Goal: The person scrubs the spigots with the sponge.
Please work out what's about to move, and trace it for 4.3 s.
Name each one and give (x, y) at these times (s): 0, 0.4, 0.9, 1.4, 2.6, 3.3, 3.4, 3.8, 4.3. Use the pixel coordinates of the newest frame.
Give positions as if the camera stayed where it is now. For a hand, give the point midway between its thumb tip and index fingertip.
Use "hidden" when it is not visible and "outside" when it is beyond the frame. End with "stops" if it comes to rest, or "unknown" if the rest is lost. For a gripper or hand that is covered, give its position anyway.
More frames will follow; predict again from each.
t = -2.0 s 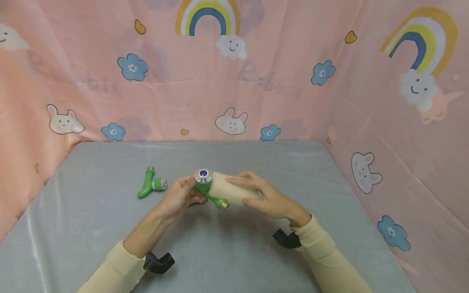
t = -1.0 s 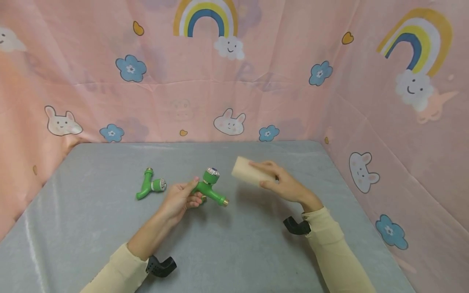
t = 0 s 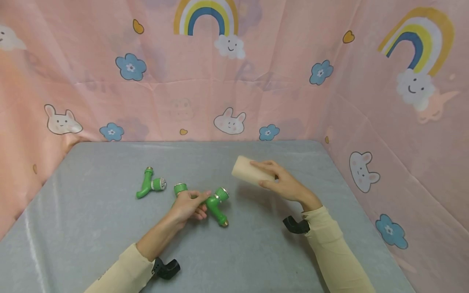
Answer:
cream sponge: (251, 172) (251, 172) (251, 172) (248, 172) (243, 173) (243, 173) (243, 173) (242, 174) (226, 184)
green spigot: (180, 190) (180, 190) (180, 190) (180, 190) (180, 190) (184, 200) (184, 200) (183, 189) (192, 186)
left hand: (217, 197) (217, 196) (213, 196) (200, 185) (187, 198) (193, 194) (192, 193) (190, 180) (205, 177)
right hand: (261, 171) (261, 171) (262, 171) (259, 172) (253, 172) (253, 172) (252, 172) (251, 174) (236, 187)

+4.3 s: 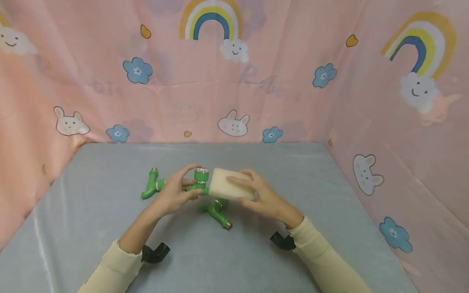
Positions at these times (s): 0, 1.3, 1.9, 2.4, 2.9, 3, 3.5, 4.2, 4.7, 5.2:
cream sponge: (230, 185) (223, 184) (242, 170) (241, 184) (233, 186) (236, 186) (245, 170) (246, 170) (235, 179) (230, 180)
green spigot: (201, 184) (192, 182) (199, 185) (200, 186) (205, 185) (206, 186) (205, 187) (210, 189) (209, 190) (201, 189)
left hand: (209, 178) (203, 173) (205, 175) (206, 174) (215, 180) (215, 180) (215, 176) (219, 185) stops
right hand: (240, 188) (236, 190) (252, 176) (250, 183) (243, 187) (246, 187) (255, 175) (254, 176) (246, 182) (242, 183)

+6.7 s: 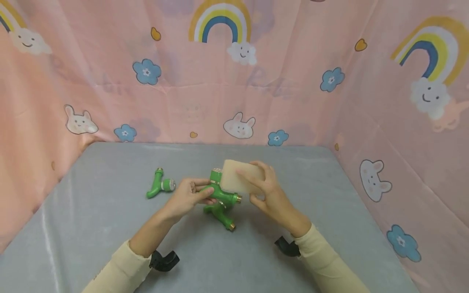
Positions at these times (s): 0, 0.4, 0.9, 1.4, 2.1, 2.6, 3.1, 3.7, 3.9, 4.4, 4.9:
cream sponge: (241, 177) (243, 172) (241, 173) (247, 187) (248, 178) (235, 181) (248, 173) (235, 182) (245, 176) (241, 185) (244, 181)
green spigot: (218, 190) (218, 190) (216, 183) (215, 182) (209, 181) (203, 185) (207, 182) (205, 182) (208, 179) (212, 184) (218, 188)

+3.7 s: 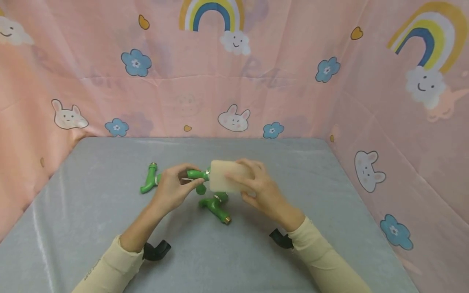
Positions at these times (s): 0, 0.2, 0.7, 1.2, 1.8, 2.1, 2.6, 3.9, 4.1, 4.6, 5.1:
cream sponge: (229, 177) (240, 170) (235, 179) (239, 175) (250, 169) (230, 171) (227, 168) (223, 173) (225, 175) (224, 173) (239, 167)
green spigot: (199, 177) (202, 174) (206, 179) (212, 183) (207, 180) (202, 179) (202, 176) (191, 165) (188, 163) (201, 186) (208, 167)
left hand: (210, 177) (209, 175) (216, 184) (218, 187) (216, 181) (214, 176) (205, 168) (194, 164) (192, 162) (208, 168) (215, 170)
right hand: (242, 182) (250, 177) (246, 182) (251, 175) (258, 170) (243, 177) (238, 173) (236, 178) (236, 181) (236, 180) (249, 173)

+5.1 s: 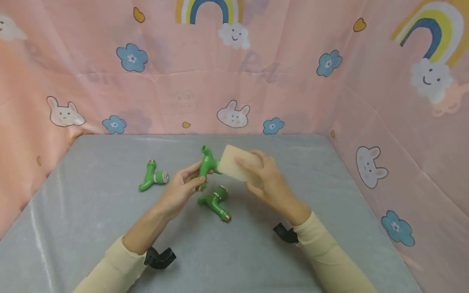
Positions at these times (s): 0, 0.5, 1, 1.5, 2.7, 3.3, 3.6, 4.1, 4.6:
cream sponge: (239, 164) (226, 172) (234, 170) (246, 165) (240, 171) (234, 177) (241, 172) (244, 168) (239, 173)
green spigot: (207, 164) (206, 184) (209, 173) (217, 171) (211, 173) (209, 180) (213, 177) stops
left hand: (214, 168) (221, 179) (215, 171) (209, 169) (213, 175) (217, 176) (213, 175) (214, 179) (215, 179)
right hand: (249, 171) (239, 179) (246, 175) (256, 171) (251, 176) (245, 181) (251, 175) (254, 174) (248, 177)

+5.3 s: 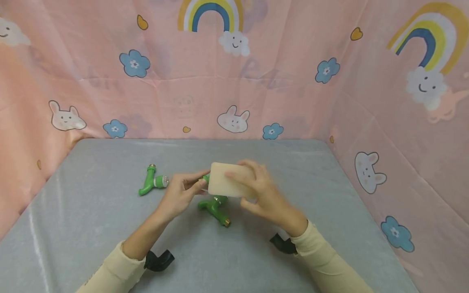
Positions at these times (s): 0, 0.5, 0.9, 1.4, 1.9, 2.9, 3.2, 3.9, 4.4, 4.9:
cream sponge: (229, 180) (235, 178) (244, 172) (228, 182) (240, 175) (225, 183) (230, 181) (228, 185) (242, 174) (221, 187)
green spigot: (206, 178) (212, 173) (212, 169) (207, 180) (213, 173) (199, 176) (204, 187) (205, 186) (203, 184) (197, 183)
left hand: (216, 176) (214, 179) (210, 176) (216, 180) (209, 176) (208, 170) (210, 171) (216, 176) (206, 167) (204, 166)
right hand: (243, 184) (246, 182) (254, 177) (239, 187) (249, 179) (237, 188) (240, 186) (238, 189) (253, 178) (234, 191)

